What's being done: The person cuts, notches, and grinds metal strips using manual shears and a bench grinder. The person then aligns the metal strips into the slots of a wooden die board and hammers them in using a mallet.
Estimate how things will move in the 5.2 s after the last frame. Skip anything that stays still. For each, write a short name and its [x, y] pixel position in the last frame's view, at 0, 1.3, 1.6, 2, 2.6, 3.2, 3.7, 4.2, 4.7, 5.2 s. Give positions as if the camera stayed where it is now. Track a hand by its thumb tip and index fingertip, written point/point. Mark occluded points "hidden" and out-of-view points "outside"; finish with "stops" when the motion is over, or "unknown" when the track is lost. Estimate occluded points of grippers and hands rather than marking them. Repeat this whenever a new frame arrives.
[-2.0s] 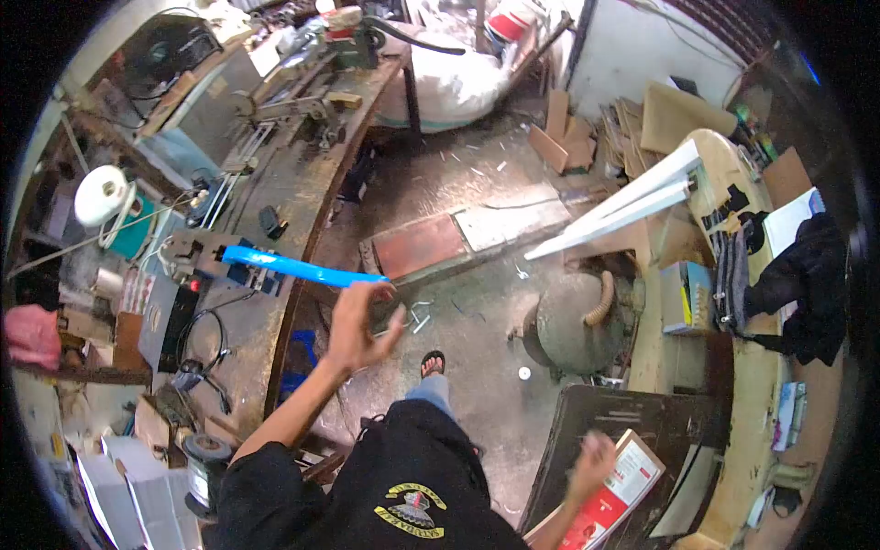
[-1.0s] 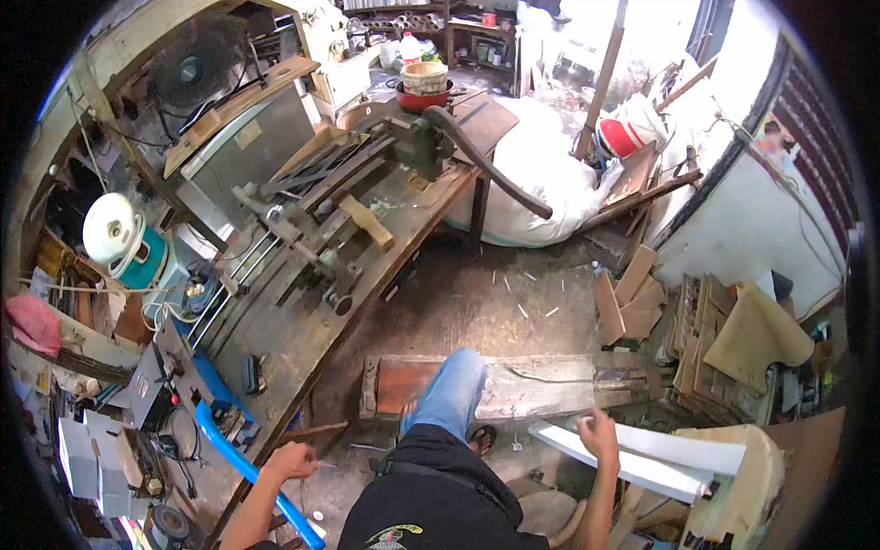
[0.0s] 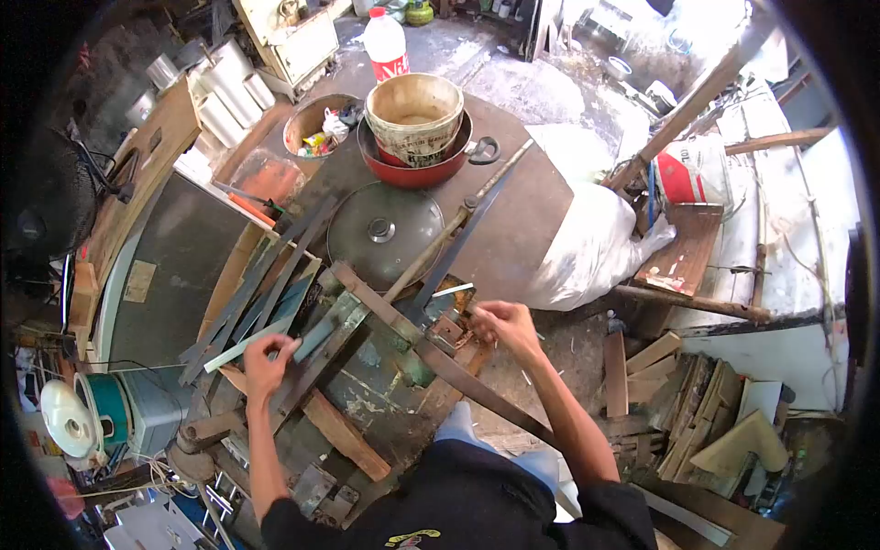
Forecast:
long dark metal strip: [461, 241] [643, 334] [665, 390] [443, 277] [257, 383] [268, 354] [262, 384] [279, 364] [281, 363] [289, 356]
curved dark shear lever: [474, 389] [474, 389] [474, 389] [474, 389] [513, 363] [461, 401] [450, 395] [448, 388] [487, 386] [501, 389]
left hand: [299, 343]/[294, 345] [591, 335]/[625, 298] [629, 391]/[664, 373] [561, 315]/[527, 290] [307, 309]/[305, 324] [307, 304]/[305, 326] [293, 352]/[289, 366] [291, 364]/[268, 352] [324, 332]/[313, 317] [343, 312]/[334, 317]
right hand: [480, 312]/[479, 313] [625, 412]/[630, 401] [627, 471]/[637, 458] [603, 437]/[627, 408] [537, 424]/[547, 447] [538, 476]/[607, 474] [512, 497]/[582, 471] [521, 478]/[595, 462] [569, 478]/[627, 457] [570, 468]/[613, 448]

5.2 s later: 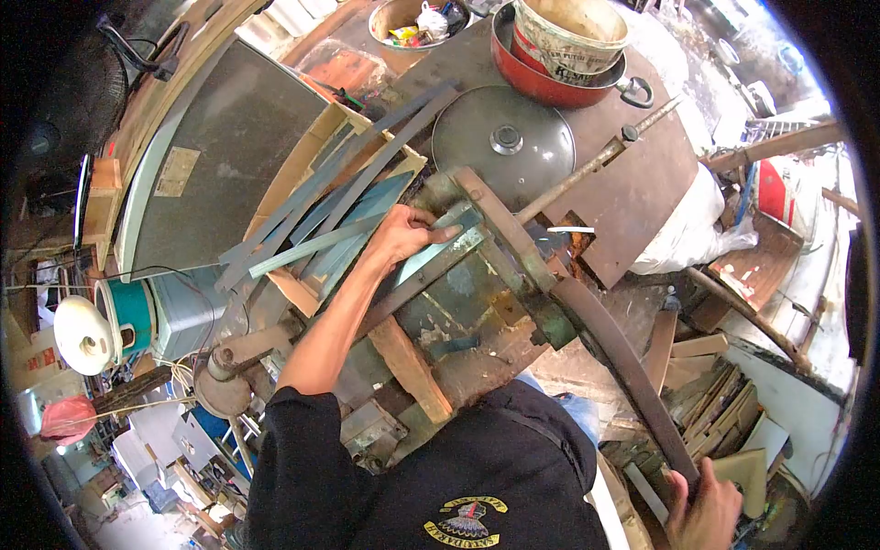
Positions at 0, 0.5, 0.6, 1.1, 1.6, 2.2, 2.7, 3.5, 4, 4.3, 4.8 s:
long dark metal strip: [385, 282] [367, 290] [369, 288] [660, 511] outside outside outside outside outside outside outside
curved dark shear lever: [633, 374] [593, 346] [591, 350] [614, 402] stops
left hand: [455, 234]/[436, 236] [419, 231]/[408, 231] [427, 236]/[417, 239] [641, 505]/[651, 503] outside outside outside [264, 545]/[262, 532] outside unknown
right hand: [667, 470]/[701, 460] [609, 408]/[623, 411] [608, 408]/[623, 405] [661, 519]/[681, 516] outside outside outside outside outside unknown

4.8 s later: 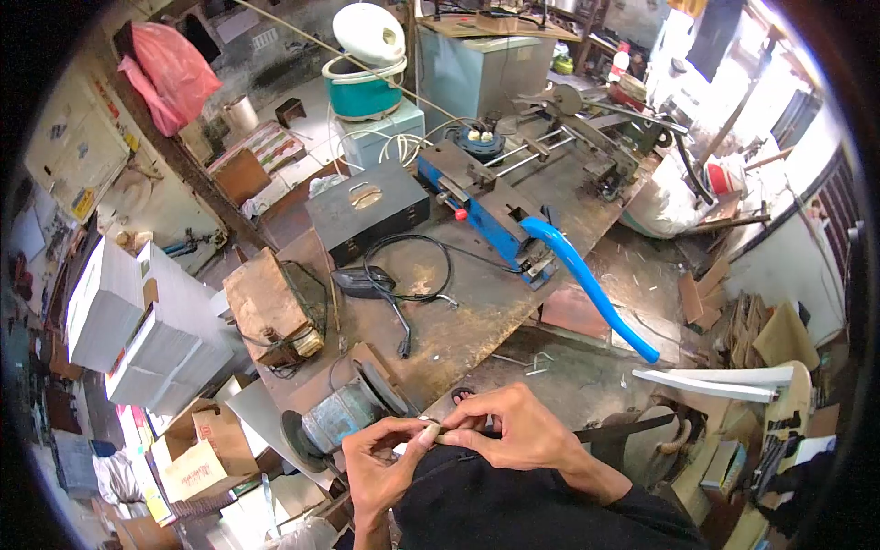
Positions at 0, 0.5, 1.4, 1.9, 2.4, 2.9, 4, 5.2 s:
long dark metal strip: [584, 434] [560, 413] [548, 420] [540, 432] [522, 438] [514, 440] [501, 430] [474, 345]
left hand: [426, 431]/[424, 424] [415, 436]/[429, 439] [434, 445]/[423, 435] [327, 426]/[367, 431] [329, 424]/[363, 430] [330, 424]/[363, 429] [384, 442]/[401, 442] [326, 430]/[371, 434]
right hand: [449, 440]/[446, 423] [446, 429]/[440, 417] [448, 420]/[440, 405] [436, 409]/[430, 399] [421, 410]/[415, 399] [420, 416]/[415, 404] [398, 418]/[389, 404] [417, 395]/[417, 391]

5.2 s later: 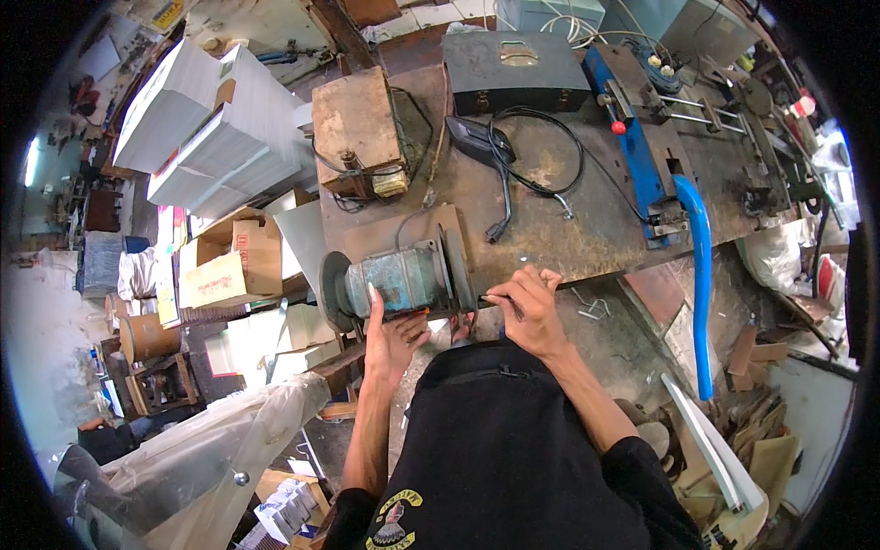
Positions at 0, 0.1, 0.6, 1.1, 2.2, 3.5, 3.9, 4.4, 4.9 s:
long dark metal strip: [584, 280] [580, 281] [578, 280] [575, 281] outside outside outside outside [525, 546]
left hand: [372, 294]/[417, 311] [371, 294]/[413, 312] [374, 291]/[409, 308] [373, 293]/[399, 294] [596, 484]/[606, 486] outside outside outside [525, 547]/outside
right hand: [494, 301]/[497, 297] [492, 300]/[493, 298] [494, 303]/[487, 298] [490, 299]/[485, 295] [637, 540]/[653, 542] outside outside outside outside

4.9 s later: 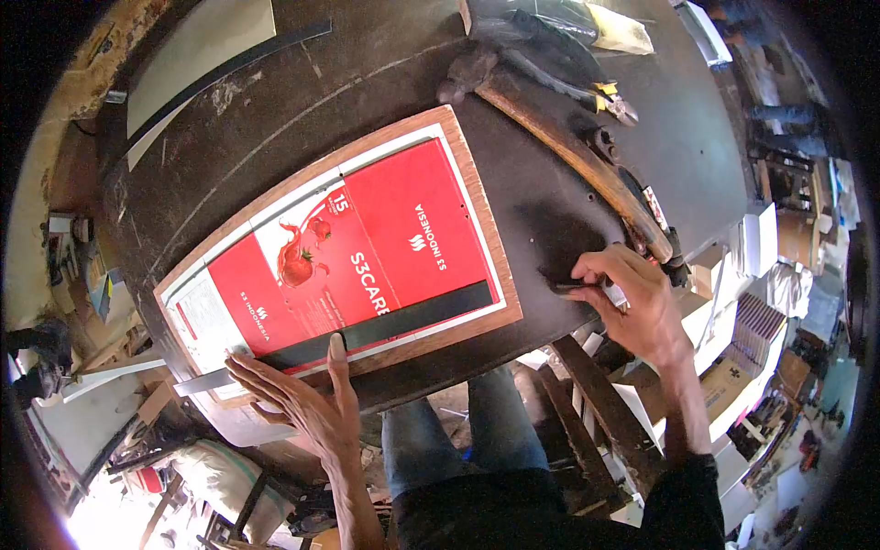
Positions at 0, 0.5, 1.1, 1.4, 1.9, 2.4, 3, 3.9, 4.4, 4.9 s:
long dark metal strip: [337, 342] [344, 338] [337, 341] [330, 346] [338, 346] [321, 352] [300, 358] [256, 373] [240, 376] [241, 376]
small flat metal marking piece: [569, 286] [532, 292] [512, 290] [505, 289] [474, 305] [438, 324] [405, 330] [268, 375] [247, 379] [252, 378]
right hand: [576, 303]/[579, 282] [521, 297]/[520, 271] [500, 296]/[509, 278] [495, 299]/[505, 278] [511, 299]/[516, 265] [417, 337]/[434, 324] [407, 331]/[390, 325] [261, 385]/[245, 376] [240, 386]/[226, 382] [247, 383]/[230, 383]

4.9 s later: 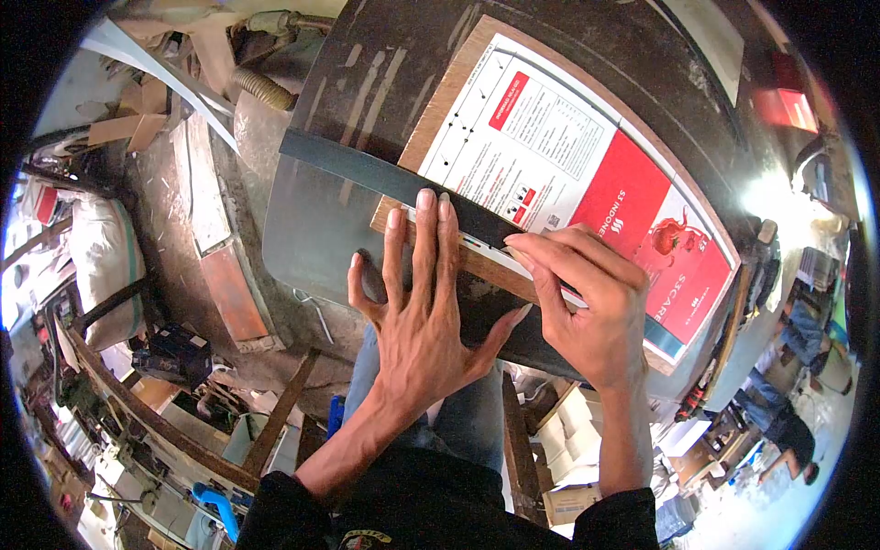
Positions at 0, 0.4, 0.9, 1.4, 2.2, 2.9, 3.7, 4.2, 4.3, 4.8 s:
long dark metal strip: [492, 229] [498, 231] [523, 249] [80, 495] [130, 505] [157, 478] [143, 464] stops
chrome notcher lever: hidden hidden hidden hidden [98, 509] [116, 504] [125, 500] [122, 500] [122, 500] [124, 481]
small flat metal marking piece: [514, 249] [550, 214] [592, 174] hidden hidden hidden hidden hidden hidden hidden
right hand: [541, 260]/[519, 236] [562, 236]/[545, 211] [544, 462]/[547, 443] unknown

